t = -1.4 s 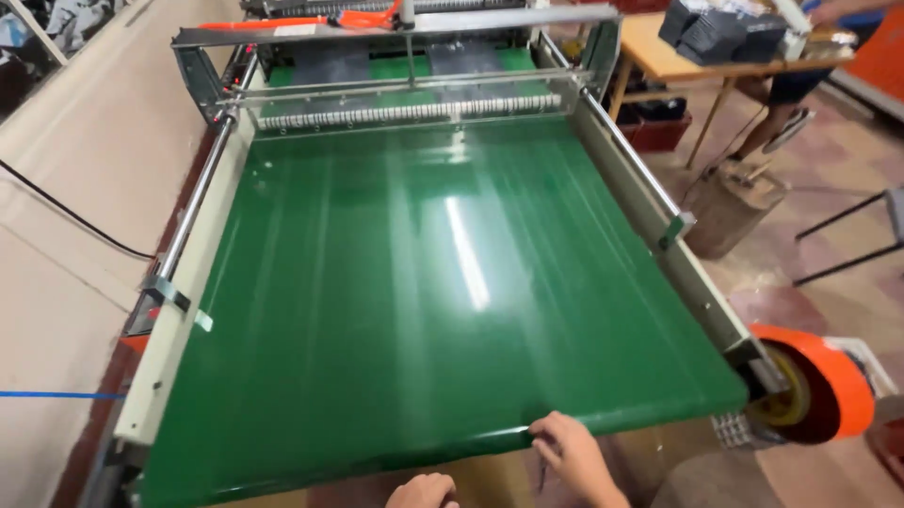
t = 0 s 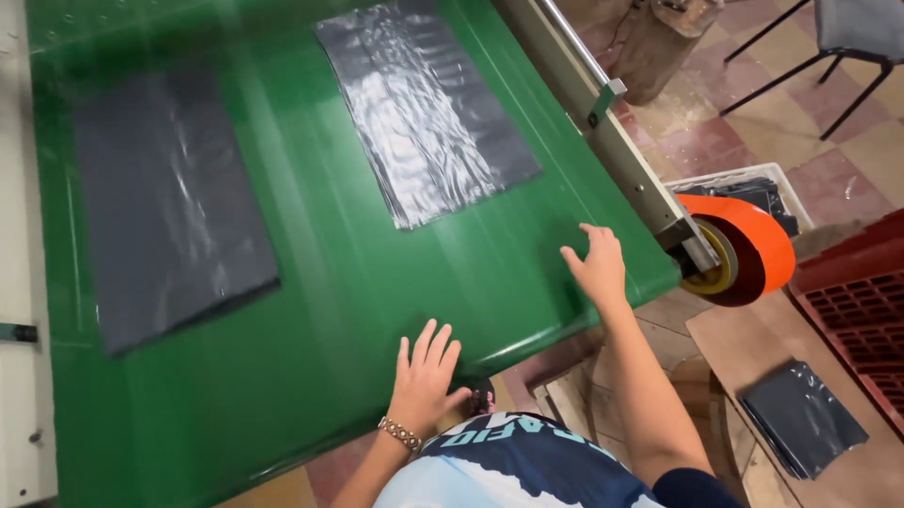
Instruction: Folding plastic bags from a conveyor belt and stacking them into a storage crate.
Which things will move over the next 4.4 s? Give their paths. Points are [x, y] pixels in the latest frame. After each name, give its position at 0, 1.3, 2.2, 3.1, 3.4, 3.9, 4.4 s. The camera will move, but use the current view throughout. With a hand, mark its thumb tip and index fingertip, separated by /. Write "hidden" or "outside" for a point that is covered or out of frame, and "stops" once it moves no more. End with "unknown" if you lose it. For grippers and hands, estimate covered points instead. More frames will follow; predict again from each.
dark gray plastic bag: [427, 113] [464, 241] [451, 222] [466, 250] [489, 246] [501, 241] [467, 248]
dark gray plastic bag: [172, 209] [172, 209] [172, 209] [172, 209] [172, 209] [172, 209] outside
left hand: [468, 393]/[456, 346] [383, 226]/[374, 222] [361, 211]/[405, 218] [445, 323]/[436, 320] [454, 228]/[459, 256] [476, 222]/[454, 231] [319, 474]/[286, 430]
right hand: [565, 249]/[583, 226] [543, 155]/[533, 185] [475, 166]/[472, 150] [460, 321]/[441, 290] [497, 298]/[490, 300] [534, 263]/[529, 267] [359, 442]/[312, 439]

